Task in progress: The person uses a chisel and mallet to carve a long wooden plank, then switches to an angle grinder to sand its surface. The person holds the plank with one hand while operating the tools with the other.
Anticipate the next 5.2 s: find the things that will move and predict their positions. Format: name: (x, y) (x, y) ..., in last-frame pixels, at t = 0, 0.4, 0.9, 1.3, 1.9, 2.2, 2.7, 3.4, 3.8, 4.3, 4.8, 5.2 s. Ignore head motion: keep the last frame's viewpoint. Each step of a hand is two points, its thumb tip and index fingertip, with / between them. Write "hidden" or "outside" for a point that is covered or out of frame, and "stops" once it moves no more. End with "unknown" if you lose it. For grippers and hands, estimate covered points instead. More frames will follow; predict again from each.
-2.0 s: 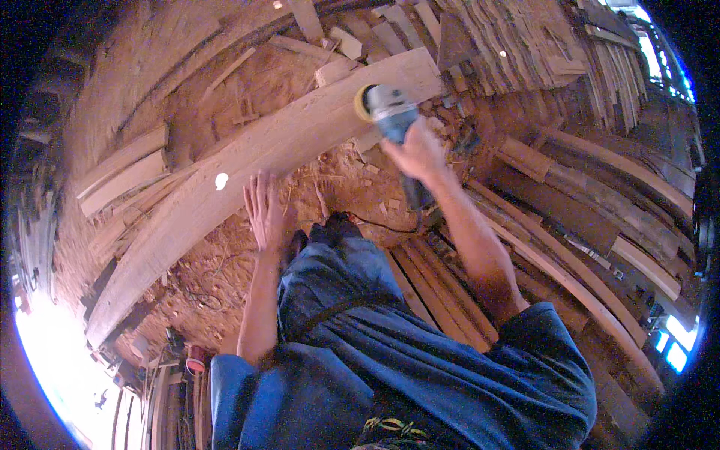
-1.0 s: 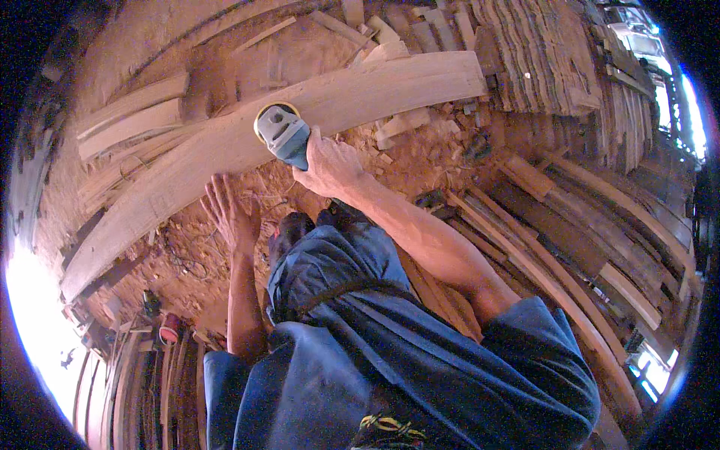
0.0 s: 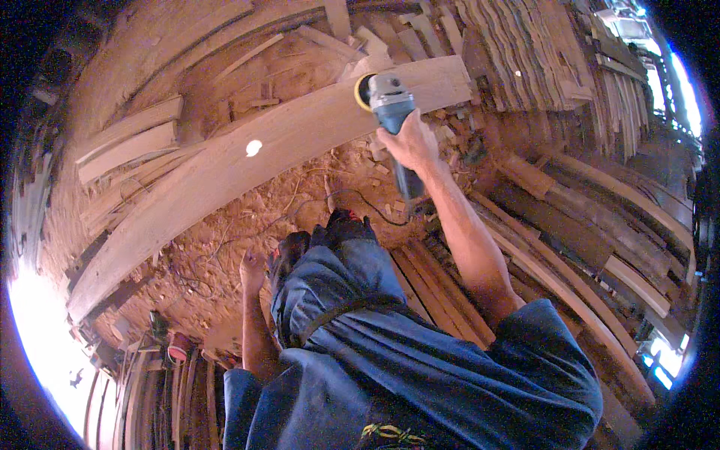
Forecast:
blue and silver angle grinder: (396, 120) (280, 162) (243, 185) (432, 110) (382, 137) (269, 183) (398, 123) (311, 145) (204, 203) (396, 121) (317, 145) (198, 206)
left hand: (261, 256)/(253, 247) (251, 290)/(246, 286) (241, 307)/(239, 304) (279, 280)/(273, 274) (271, 286)/(264, 283) (268, 303)/(265, 300) (279, 298)/(277, 295) (271, 297)/(270, 293) (271, 313)/(272, 312) (278, 303)/(278, 299) (260, 297)/(258, 294) (247, 324)/(246, 320)
right hand: (381, 131)/(411, 117) (273, 184)/(301, 147) (245, 201)/(259, 163) (418, 122)/(443, 111) (371, 155)/(403, 126) (276, 206)/(293, 168) (386, 142)/(407, 125) (301, 168)/(331, 136) (209, 222)/(220, 186) (374, 137)/(407, 122) (304, 164)/(338, 137) (195, 226)/(210, 193)

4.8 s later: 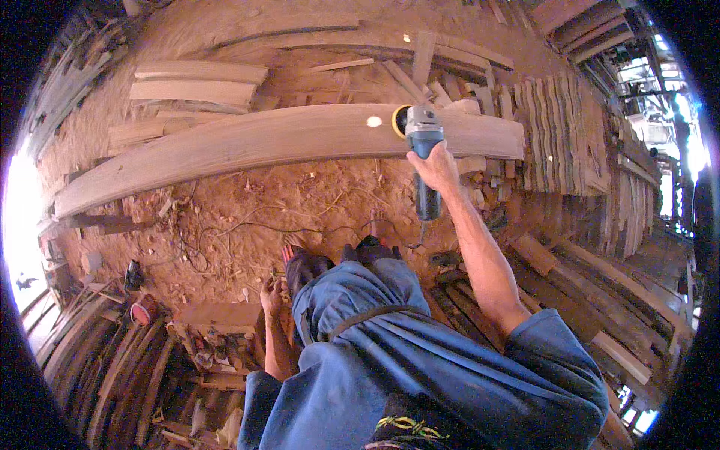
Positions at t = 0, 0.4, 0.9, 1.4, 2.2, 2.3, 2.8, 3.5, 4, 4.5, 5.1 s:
blue and silver angle grinder: (424, 144) (303, 144) (331, 147) (455, 161) (243, 166) (274, 160) (459, 161) (253, 150) (302, 147) (394, 147) (193, 160)
left hand: (277, 281)/(274, 278) (250, 304)/(248, 301) (254, 294)/(252, 290) (262, 295)/(258, 293) (224, 300)/(224, 298) (224, 298)/(224, 295) (245, 294)/(242, 291) (225, 295)/(227, 294) (228, 301)/(228, 300) (236, 294)/(235, 291) (204, 303)/(206, 301)
right hand: (411, 153)/(439, 146) (289, 160)/(320, 139) (317, 163)/(350, 148) (438, 166)/(462, 164) (240, 184)/(269, 156) (267, 178)/(300, 156) (442, 162)/(458, 162) (241, 167)/(274, 144) (288, 160)/(321, 146) (373, 154)/(404, 153) (185, 179)/(211, 153)

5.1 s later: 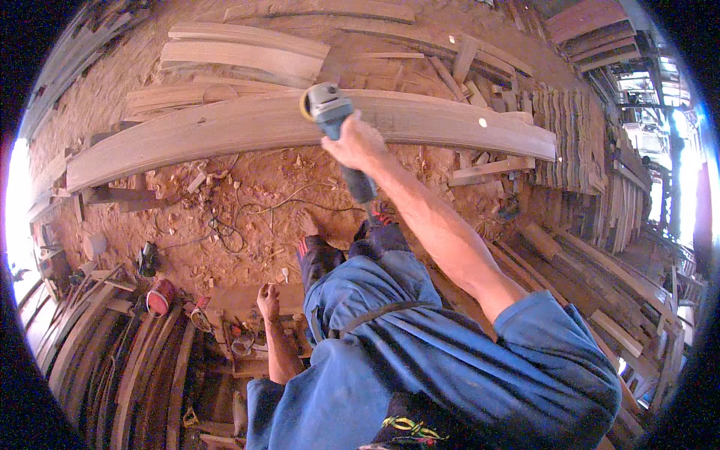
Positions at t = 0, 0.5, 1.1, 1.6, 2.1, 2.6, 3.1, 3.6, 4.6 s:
blue and silver angle grinder: (336, 123) (436, 135) (431, 146) (297, 135) (475, 156) (343, 145) (333, 141) (501, 154) (346, 128)
left hand: (271, 284)/(269, 282) (288, 278)/(281, 274) (280, 273)/(275, 272) (251, 288)/(248, 286) (280, 283)/(274, 281) (261, 280)/(258, 278) (255, 294)/(252, 292) (278, 273)/(269, 270) (260, 295)/(257, 293)
right hand: (326, 141)/(356, 120) (425, 144)/(449, 140) (421, 158)/(444, 151) (296, 152)/(322, 133) (461, 160)/(476, 158) (332, 162)/(364, 142) (328, 157)/(356, 139) (488, 154)/(499, 159) (341, 145)/(369, 131)

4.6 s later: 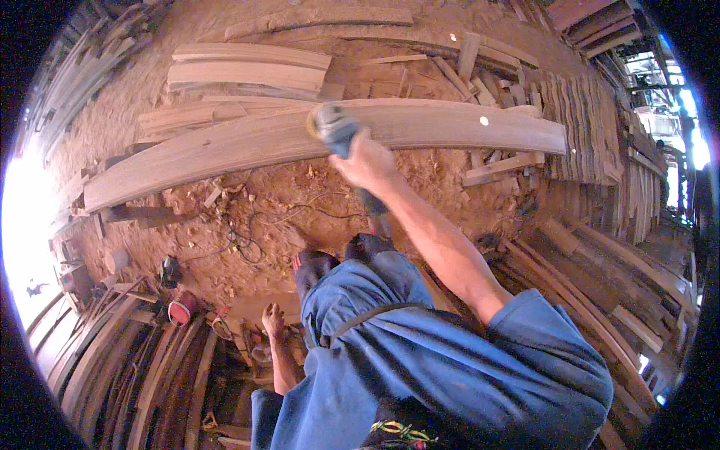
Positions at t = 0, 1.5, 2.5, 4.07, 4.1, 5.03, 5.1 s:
blue and silver angle grinder: (342, 139) (251, 150) (326, 159) (294, 147) (283, 147) (329, 145) (353, 146)
left hand: (276, 303)/(273, 302) (250, 299)/(249, 297) (255, 283)/(253, 282) (226, 288)/(226, 286) (225, 289)/(225, 287) (215, 290)/(216, 287) (219, 292)/(220, 290)
right hand: (337, 157)/(365, 141) (246, 166)/(273, 142) (312, 177)/(345, 155) (282, 162)/(321, 143) (271, 164)/(309, 143) (304, 156)/(346, 148) (327, 152)/(368, 147)

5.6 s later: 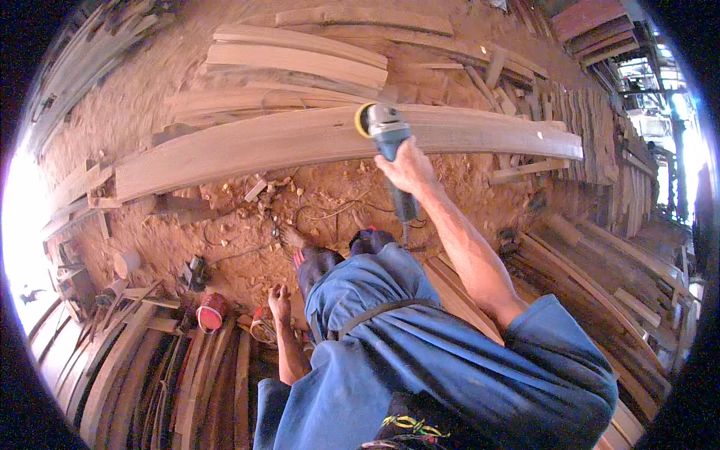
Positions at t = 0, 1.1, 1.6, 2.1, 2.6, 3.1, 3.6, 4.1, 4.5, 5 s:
blue and silver angle grinder: (393, 143) (460, 160) (288, 161) (263, 160) (427, 151) (290, 151) (190, 167) (393, 159) (273, 173) (197, 177)
left hand: (283, 285)/(280, 283) (286, 283)/(283, 280) (272, 298)/(271, 296) (242, 306)/(241, 302) (246, 295)/(242, 293) (227, 294)/(226, 291) (207, 304)/(210, 301) (226, 295)/(224, 292) (212, 290)/(211, 287) (208, 306)/(208, 304)
right hand: (379, 159)/(410, 140) (442, 165)/(468, 160) (282, 182)/(309, 158) (259, 181)/(287, 159) (406, 158)/(437, 153) (274, 170)/(314, 145) (188, 184)/(212, 156) (367, 164)/(403, 163) (260, 192)/(298, 170) (195, 196)/(219, 172)

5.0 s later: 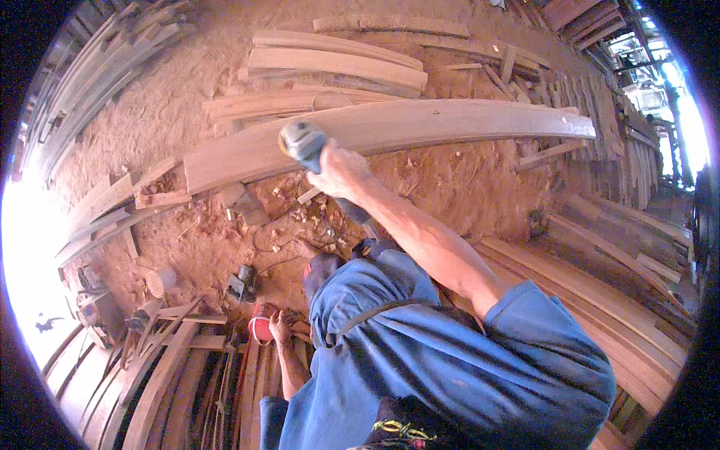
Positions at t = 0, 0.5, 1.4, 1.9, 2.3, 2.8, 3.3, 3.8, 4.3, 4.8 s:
blue and silver angle grinder: (315, 155) (484, 134) (270, 159) (385, 142) (375, 143) (234, 169) (238, 164) (379, 157) (235, 182) (229, 198)
left hand: (283, 310)/(280, 309) (301, 291)/(296, 289) (258, 314)/(260, 310) (262, 295)/(261, 293) (278, 304)/(276, 304) (229, 309)/(232, 307) (245, 306)/(249, 306) (241, 293)/(242, 291) (234, 307)/(235, 305) (227, 300)/(229, 303)
right hand: (316, 174)/(339, 151) (471, 138)/(482, 136) (265, 179)/(291, 151) (366, 154)/(395, 147) (358, 156)/(392, 144) (224, 189)/(251, 162) (230, 185)/(258, 165) (357, 166)/(389, 157) (225, 201)/(256, 171) (227, 218)/(247, 192)

